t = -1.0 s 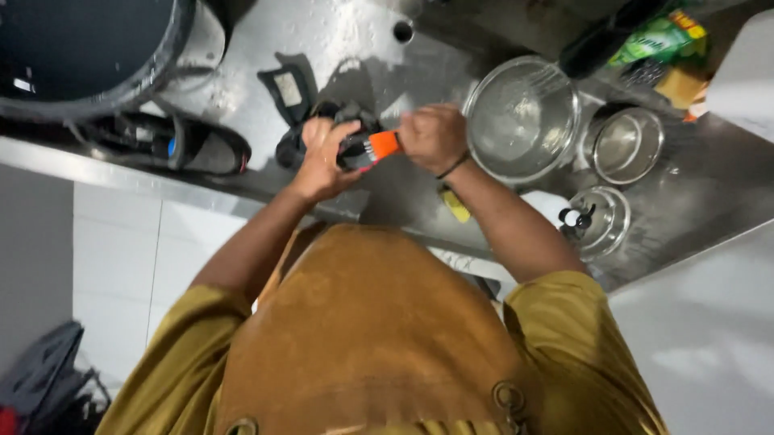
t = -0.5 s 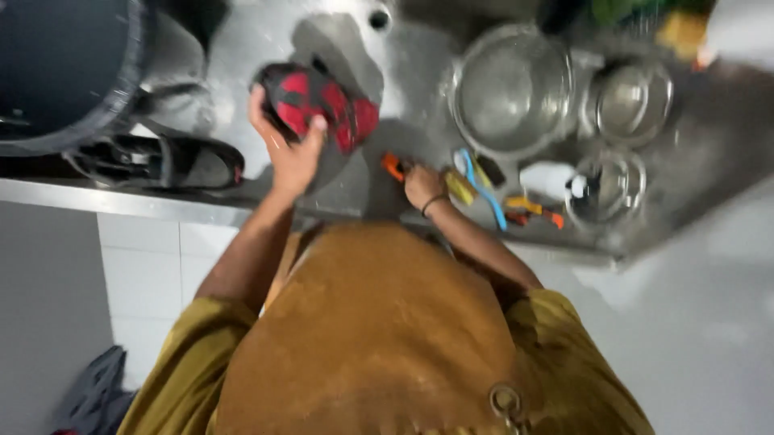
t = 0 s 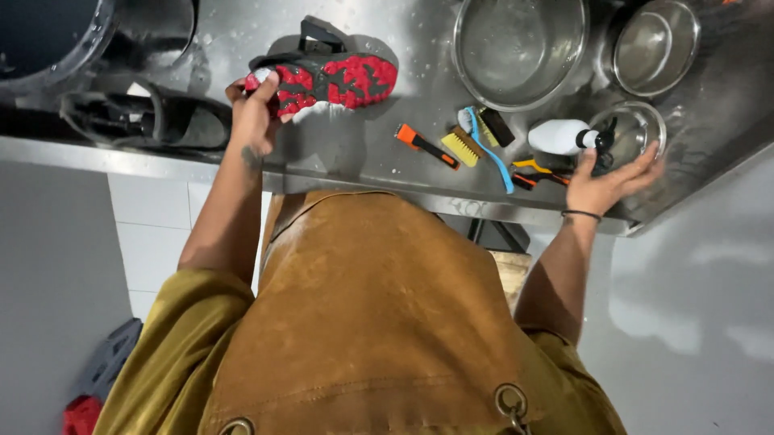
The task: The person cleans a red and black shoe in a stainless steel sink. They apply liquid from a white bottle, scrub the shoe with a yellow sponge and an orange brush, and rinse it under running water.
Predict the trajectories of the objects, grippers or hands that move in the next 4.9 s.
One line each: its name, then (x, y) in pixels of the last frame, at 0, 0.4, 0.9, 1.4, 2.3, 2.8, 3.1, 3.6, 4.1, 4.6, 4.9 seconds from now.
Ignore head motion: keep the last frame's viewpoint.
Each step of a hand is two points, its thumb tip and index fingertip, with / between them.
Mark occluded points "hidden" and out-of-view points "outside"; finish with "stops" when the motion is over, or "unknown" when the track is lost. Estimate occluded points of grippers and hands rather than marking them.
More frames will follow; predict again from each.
black shoe with red sole: (322, 82) (328, 86) (321, 30) (250, 11) outside outside outside (239, 2) (278, 63) (320, 85) (319, 84)
white pump bottle: (564, 137) (564, 139) (434, 136) (290, 153) (408, 159) (408, 164) (400, 164) (393, 163) (344, 136) (385, 159) (390, 120)
left hand: (276, 75)/(251, 83) (275, 82)/(268, 74) (229, 92)/(228, 60) (162, 87)/(169, 55) (143, 114)/(124, 62) (126, 125)/(118, 70) (134, 116)/(124, 64) (166, 136)/(130, 90) (297, 119)/(254, 83) (325, 152)/(337, 136) (320, 160)/(334, 161)
right hand: (590, 148)/(650, 145) (589, 127)/(640, 125) (459, 102)/(506, 49) (283, 135)/(291, 77) (436, 116)/(448, 82) (426, 123)/(444, 88) (407, 128)/(426, 89) (381, 146)/(409, 107) (313, 93)/(325, 41) (348, 121)/(349, 75) (364, 75)/(370, 36)

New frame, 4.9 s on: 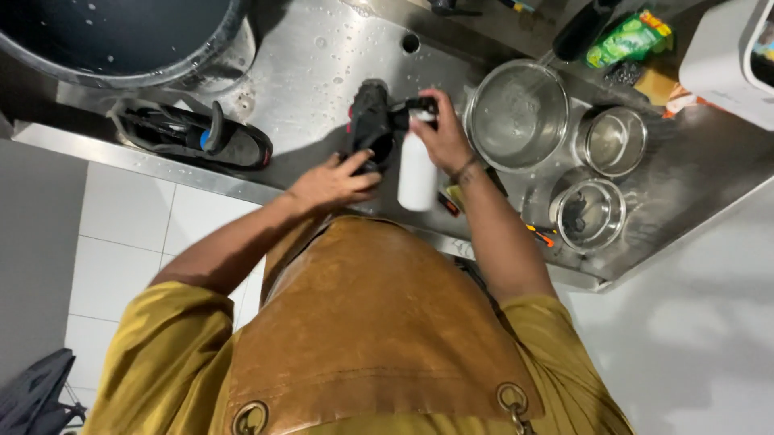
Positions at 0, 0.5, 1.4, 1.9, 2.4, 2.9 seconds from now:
black shoe with red sole: (370, 127) (352, 123) (355, 106) (354, 106) (387, 91) (363, 106)
white pump bottle: (418, 166) (409, 142) (395, 137) (394, 159) (416, 147) (530, 199)
left hand: (358, 190)/(370, 192) (324, 160)/(342, 148) (345, 108)/(323, 98) (336, 111)/(340, 109) (357, 106)/(363, 106) (325, 128)/(340, 118)
right hand: (412, 125)/(422, 96) (404, 101)/(420, 78) (391, 94)/(402, 72) (397, 119)/(411, 96) (415, 108)/(430, 84) (548, 200)/(585, 199)

